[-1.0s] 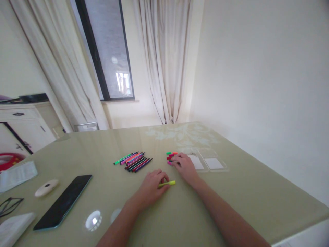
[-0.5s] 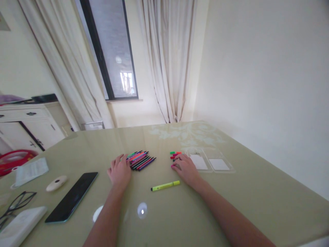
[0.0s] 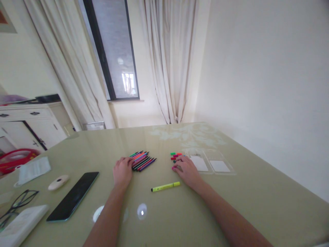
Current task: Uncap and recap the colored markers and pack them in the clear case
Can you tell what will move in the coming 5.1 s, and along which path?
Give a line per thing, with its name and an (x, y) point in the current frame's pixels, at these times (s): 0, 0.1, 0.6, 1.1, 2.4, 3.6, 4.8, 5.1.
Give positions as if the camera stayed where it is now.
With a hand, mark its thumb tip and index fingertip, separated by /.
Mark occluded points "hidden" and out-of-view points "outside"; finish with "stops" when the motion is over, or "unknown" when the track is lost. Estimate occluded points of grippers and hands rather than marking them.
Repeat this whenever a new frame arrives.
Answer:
pink marker: hidden hidden (134, 154) (160, 159) (166, 182) stops
dark green marker: hidden hidden hidden hidden hidden (161, 165) (164, 179) (164, 179)
pink marker cap: (175, 167) (175, 167) (175, 162) (176, 156) (176, 179) stops
dark green marker cap: hidden hidden hidden (177, 162) (175, 162) (171, 161) (174, 176) (174, 176)
left hand: (130, 159)/(132, 160) (128, 159)/(129, 159) (129, 157)/(130, 157) (154, 161)/(155, 160) (138, 162)/(140, 163) (156, 166)/(158, 166) (143, 166)/(145, 166) (141, 166)/(143, 168)
right hand: (174, 169)/(173, 168) (174, 169)/(174, 168) (174, 163)/(173, 164) (178, 156)/(176, 155) (177, 164)/(174, 162) (173, 162)/(171, 161) (175, 164)/(173, 165) (174, 162)/(172, 162)

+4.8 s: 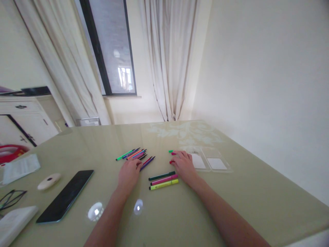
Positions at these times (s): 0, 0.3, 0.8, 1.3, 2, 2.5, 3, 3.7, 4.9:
red marker: hidden hidden (156, 161) (160, 164) (160, 167) (159, 174) stops
brown marker: hidden hidden hidden hidden hidden hidden (137, 161) (158, 162) (162, 166)
red marker cap: (172, 161) (171, 158) (172, 157) (169, 160) (169, 164) (168, 171) stops
brown marker cap: hidden hidden hidden hidden (179, 162) (178, 163) (176, 162) (173, 159) (171, 163)
left hand: (140, 163)/(142, 164) (138, 163)/(140, 165) (151, 162)/(153, 162) (156, 164)/(159, 164) (158, 168)/(159, 169) (139, 160)/(140, 159) (136, 162)/(136, 162) (156, 163)/(157, 163) (160, 166)/(163, 166)
right hand: (173, 161)/(171, 162) (172, 159)/(170, 160) (172, 157)/(170, 158) (171, 160)/(168, 160) (181, 151)/(177, 151) (179, 163)/(176, 164) (178, 163)/(176, 164) (173, 159)/(171, 159) (173, 162)/(170, 165)

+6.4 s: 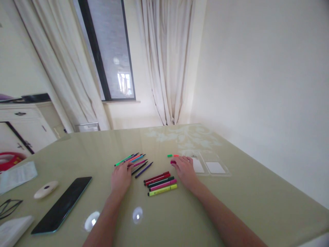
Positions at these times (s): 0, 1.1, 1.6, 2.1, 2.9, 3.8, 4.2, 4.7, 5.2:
magenta marker: (136, 165) (161, 171) (160, 166) (160, 173) (159, 179) stops
bright green marker: (124, 161) (124, 161) (124, 161) (124, 161) (124, 161) (120, 162) (152, 162) (155, 163) (159, 166)
magenta marker cap: (173, 162) (172, 167) (171, 164) (168, 172) (169, 176) stops
bright green marker cap: (170, 156) (170, 156) (170, 156) (170, 156) (170, 156) (170, 161) (171, 156) (170, 158) (168, 163)
left hand: (132, 164)/(134, 165) (157, 170)/(158, 172) (151, 167)/(153, 166) (157, 173)/(159, 178) (138, 164)/(141, 162) (118, 165)/(119, 162) (149, 164)/(151, 162) (151, 165)/(154, 163) (154, 168)/(155, 166)
right hand: (173, 163)/(171, 163) (170, 167)/(169, 167) (170, 164)/(166, 164) (173, 170)/(164, 172) (174, 157)/(170, 152) (171, 163)/(169, 162) (172, 157)/(169, 156) (170, 158)/(168, 158) (168, 162)/(165, 162)

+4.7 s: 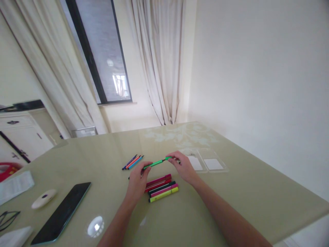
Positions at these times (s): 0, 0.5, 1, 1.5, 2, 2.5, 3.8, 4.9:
bright green marker: (154, 164) (158, 167) (156, 175) stops
dark blue marker: (130, 162) (130, 162) (130, 162) (130, 162) (130, 162) (125, 167) (159, 167) (158, 169)
bright green marker cap: (168, 158) (167, 163) (165, 173) stops
dark blue marker cap: hidden hidden (181, 164) (181, 164) (179, 165) (175, 159) (169, 163) (167, 168)
left hand: (150, 167)/(153, 164) (153, 169)/(155, 167) (152, 173)/(153, 174) (139, 171)/(139, 171) (128, 166)/(130, 163) (123, 168)/(122, 170) (155, 169)/(156, 168) (153, 170)/(155, 170)
right hand: (168, 158)/(166, 158) (166, 162)/(164, 163) (182, 154)/(181, 155) (182, 164)/(180, 165) (179, 167)/(178, 168) (175, 161)/(173, 160) (169, 163)/(167, 161) (179, 153)/(178, 155)

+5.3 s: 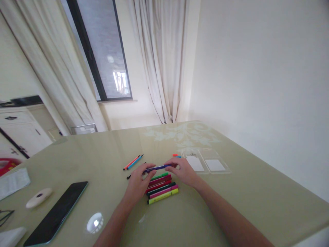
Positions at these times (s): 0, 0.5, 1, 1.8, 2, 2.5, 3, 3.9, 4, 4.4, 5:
dark blue marker: (158, 168) (154, 171) (153, 175) stops
purple marker: (145, 171) (145, 171) (145, 171) (152, 168) (152, 167) (154, 167) (157, 168) (152, 171) stops
black marker: (138, 170) (138, 170) (138, 170) (138, 170) (138, 170) (138, 170) (138, 170) (138, 170) (139, 169) (145, 165) (136, 168)
dark blue marker cap: (168, 165) (162, 167) (162, 171) stops
purple marker cap: hidden hidden hidden hidden hidden (168, 161) (166, 165) (160, 167) stops
left hand: (155, 169)/(156, 167) (152, 172)/(153, 172) (143, 171)/(144, 171) (148, 170)/(150, 169) (148, 170)/(150, 168) (151, 170)/(152, 169) (153, 171)/(155, 171) (138, 167)/(140, 167) (136, 169)/(136, 169) (142, 167)/(143, 166) (131, 165)/(133, 164)
right hand: (165, 167)/(163, 168) (176, 153)/(174, 156) (182, 157)/(181, 160) (181, 158)/(180, 161) (180, 157)/(180, 160) (170, 161)/(168, 163) (168, 163)/(165, 164) (180, 158)/(178, 158) (180, 159)/(177, 160) (177, 156)/(176, 158) (173, 158)/(172, 160)

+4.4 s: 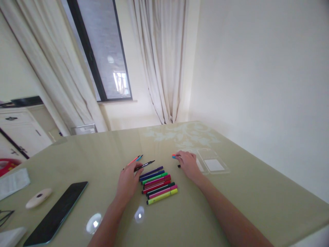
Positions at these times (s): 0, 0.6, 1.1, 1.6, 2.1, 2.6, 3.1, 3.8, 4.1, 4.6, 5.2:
black marker: (144, 165) (136, 168) (136, 168) hidden hidden hidden hidden (138, 168) (137, 165) (129, 172) (129, 172)
light blue marker: (135, 162) (135, 162) (133, 166) (153, 163) (153, 163) (156, 166) (154, 173) stops
orange marker: (132, 163) (132, 163) (132, 163) (132, 163) (132, 163) (132, 163) (132, 163) (132, 163) (132, 163) (128, 165) (150, 164)
light blue marker cap: (175, 158) (172, 160) (172, 160) (169, 158) (167, 160) (166, 164) (163, 169) stops
orange marker cap: (174, 155) (174, 155) (174, 155) (174, 155) (174, 155) (174, 155) (174, 155) (174, 163) (173, 160) (173, 160) (167, 159)
left hand: (141, 168)/(143, 166) (131, 165)/(133, 164) (128, 169)/(129, 170) (145, 163)/(146, 163) (146, 164)/(147, 163) (151, 167)/(151, 166) (146, 167)/(148, 169) (135, 169)/(137, 169) (134, 167)/(135, 166) (123, 167)/(125, 167) (146, 166)/(147, 165)
right hand: (177, 156)/(175, 158) (173, 159)/(172, 160) (173, 159)/(171, 159) (170, 157)/(168, 159) (169, 158)/(166, 160) (167, 161)/(165, 163) (178, 157)/(174, 154) (176, 160)/(174, 164) (177, 159)/(175, 161) (175, 160)/(174, 161) (169, 159)/(166, 159)

